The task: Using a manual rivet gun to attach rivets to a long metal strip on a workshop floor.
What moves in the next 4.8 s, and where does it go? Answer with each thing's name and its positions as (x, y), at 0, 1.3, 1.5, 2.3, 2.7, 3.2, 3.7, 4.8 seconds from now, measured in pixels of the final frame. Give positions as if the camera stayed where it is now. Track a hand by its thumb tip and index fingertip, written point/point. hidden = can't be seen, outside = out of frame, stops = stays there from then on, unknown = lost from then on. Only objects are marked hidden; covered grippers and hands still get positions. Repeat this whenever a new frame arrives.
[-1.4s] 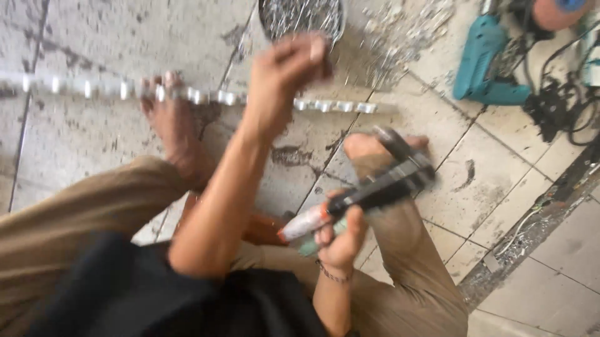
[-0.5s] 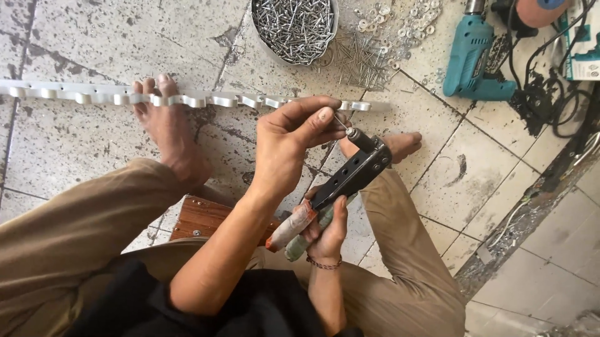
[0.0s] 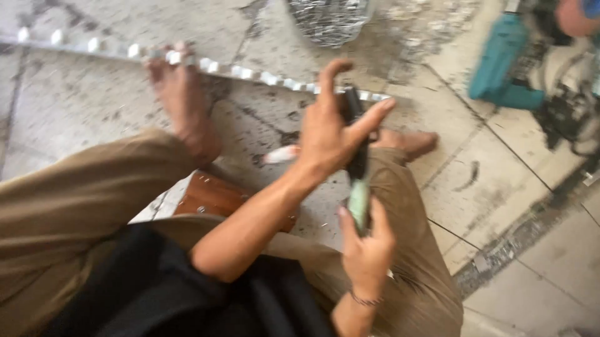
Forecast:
black rivet gun with green and orange handles: (356, 159) (294, 126) (297, 118) (296, 124) (303, 122) (298, 126) (293, 123) (390, 160)
long wavy metal strip: (178, 59) (179, 69) (179, 74) (177, 54) stops
left hand: (395, 109)/(359, 66) (259, 79)/(273, 79) (257, 82)/(266, 84) (293, 86)/(298, 101) (304, 90)/(306, 102) (297, 85)/(299, 100) (301, 83)/(298, 100) (373, 105)/(361, 106)
right hand: (338, 211)/(355, 189) (286, 126)/(296, 129) (287, 124)/(303, 125) (283, 158)/(302, 147) (293, 167)/(307, 166) (285, 169)/(299, 174) (282, 173)/(297, 166) (338, 217)/(341, 206)

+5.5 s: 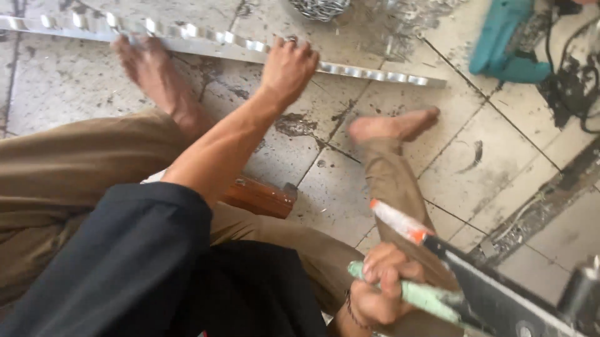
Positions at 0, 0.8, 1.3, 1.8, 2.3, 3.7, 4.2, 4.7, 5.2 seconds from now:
black rivet gun with green and orange handles: (478, 286) (438, 316) (466, 273) (409, 189) (385, 147) (358, 136) (349, 118) (348, 99) (337, 110)
long wavy metal strip: (211, 41) (243, 42) (243, 42) (243, 42) (243, 42) (243, 42) (251, 42) (241, 55) (241, 55)
silver blind rivet: hidden hidden hidden hidden (382, 66) (354, 83) hidden hidden hidden
right hand: (390, 275)/(388, 282) (382, 162)/(365, 156) (464, 283)/(438, 264) (398, 197)/(387, 169) (399, 149)/(361, 144) (353, 131)/(370, 133) (343, 110)/(352, 113) (340, 97)/(364, 94) (327, 113)/(340, 106)

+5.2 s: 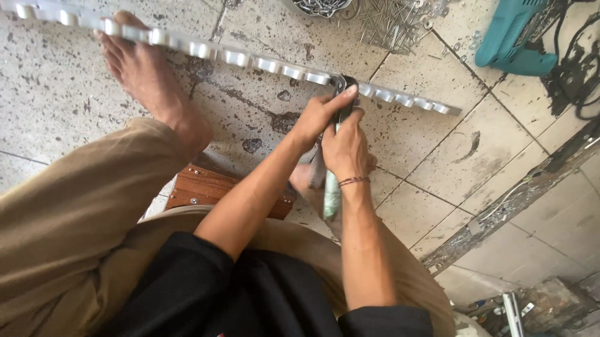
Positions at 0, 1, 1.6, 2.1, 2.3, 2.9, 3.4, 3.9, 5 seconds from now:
black rivet gun with green and orange handles: (340, 120) (334, 138) (334, 123) (334, 125) (336, 135) (426, 202) (438, 231) (377, 166) (367, 173)
left hand: (357, 95)/(352, 104) (365, 88)/(345, 93) (359, 85)/(343, 87) (360, 79)/(349, 92) (380, 84)/(367, 107) (354, 34)/(348, 33) outside (371, 55)/(368, 39) (363, 99)/(354, 95)
right hand: (331, 126)/(343, 116) (314, 163)/(323, 168) (329, 163)/(363, 160) (312, 150)/(368, 159) (346, 154)/(370, 160) (349, 233)/(357, 227) (436, 260)/(430, 213) (385, 170)/(349, 162) (346, 186)/(350, 169)

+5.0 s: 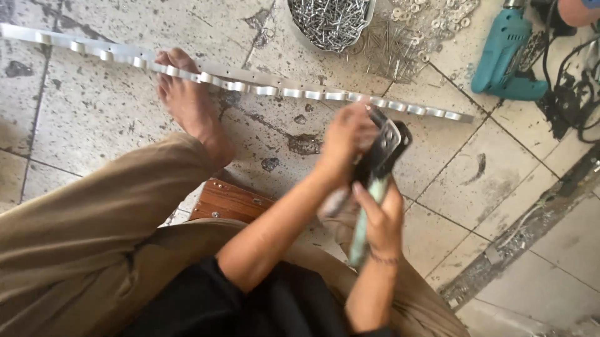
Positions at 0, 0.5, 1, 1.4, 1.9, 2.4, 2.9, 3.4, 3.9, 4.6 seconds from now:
black rivet gun with green and orange handles: (375, 173) (333, 130) (326, 125) (328, 119) (335, 124) (331, 133) (333, 145) (330, 139) (335, 126) (360, 137)
long wavy metal strip: (244, 86) (246, 75) (244, 62) stops
left hand: (370, 105)/(362, 105) (323, 98)/(315, 93) (320, 95)/(315, 77) (315, 88)/(309, 86) (342, 89)/(340, 98) (344, 95)/(338, 103) (344, 97)/(336, 105) (345, 92)/(339, 102) (344, 83)/(339, 97) (380, 75)/(383, 105)
right hand: (355, 185)/(359, 171) (323, 133)/(329, 143) (310, 130)/(331, 131) (318, 133)/(341, 129) (322, 138)/(346, 125) (309, 163)/(335, 174) (325, 170)/(332, 169) (330, 172)/(372, 168) (319, 176)/(332, 170) (326, 160)/(336, 173)

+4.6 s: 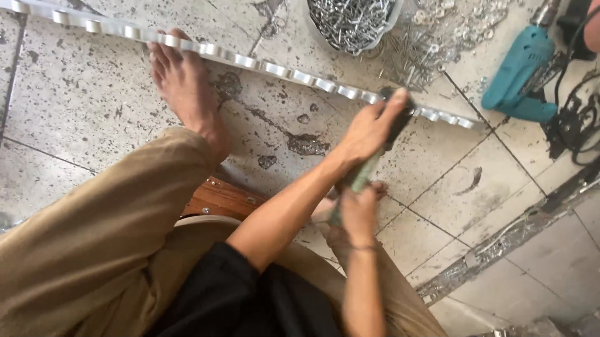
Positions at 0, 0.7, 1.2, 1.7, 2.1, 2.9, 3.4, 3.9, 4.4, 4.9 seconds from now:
black rivet gun with green and orange handles: (375, 154) (428, 276) (431, 250) (377, 180) (384, 198) (326, 160) (321, 125) (322, 116) (315, 124) (313, 130)
long wavy metal strip: (258, 65) (258, 65) (258, 65) (258, 65) (258, 65) (258, 65) (237, 64) (227, 63) stops
silver blind rivet: hidden hidden hidden (410, 111) (413, 133) hidden hidden hidden hidden hidden
left hand: (408, 99)/(400, 123) (364, 1)/(364, 12) outside/(380, 1) (393, 100)/(396, 84) (401, 120)/(405, 113) (303, 104)/(294, 89) (301, 97)/(304, 85) (319, 92)/(312, 102) (325, 84)/(329, 104) (320, 93)/(318, 111)
right hand: (337, 174)/(344, 186) (397, 272)/(380, 271) (421, 259)/(413, 215) (381, 200)/(395, 186) (377, 208)/(355, 184) (308, 165)/(325, 151) (308, 126)/(321, 127) (304, 126)/(328, 115) (296, 142)/(313, 138) (310, 175)/(321, 182)

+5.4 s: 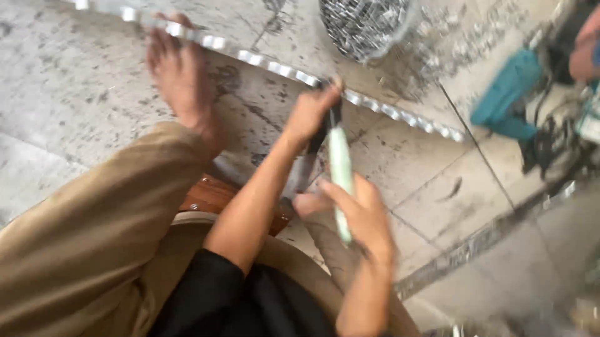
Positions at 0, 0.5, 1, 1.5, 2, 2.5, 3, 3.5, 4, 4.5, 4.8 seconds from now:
black rivet gun with green and orange handles: (333, 126) (327, 132) (324, 138) (390, 169) (492, 293) (469, 335) (464, 322) outside outside outside (423, 247)
long wavy metal strip: (251, 58) (251, 58) (251, 58) (251, 58) (294, 65) (331, 98) (346, 103) (369, 123) (395, 139) stops
left hand: (342, 95)/(338, 115) (342, 100)/(334, 116) (340, 94)/(339, 115) (415, 131)/(403, 149) (313, 78)/(316, 66) (347, 98)/(355, 92) (359, 106)/(366, 103) (370, 131)/(383, 111) (402, 70)/(400, 69) (417, 73)/(418, 66) (428, 81)/(427, 67)
right hand: (322, 188)/(332, 196) (302, 181)/(306, 182) (304, 168)/(329, 174) (355, 214)/(354, 200) (422, 287)/(415, 291) (434, 335)/(420, 334) outside/(418, 333) outside/(452, 322) outside outside/(445, 322) (410, 266)/(395, 243)

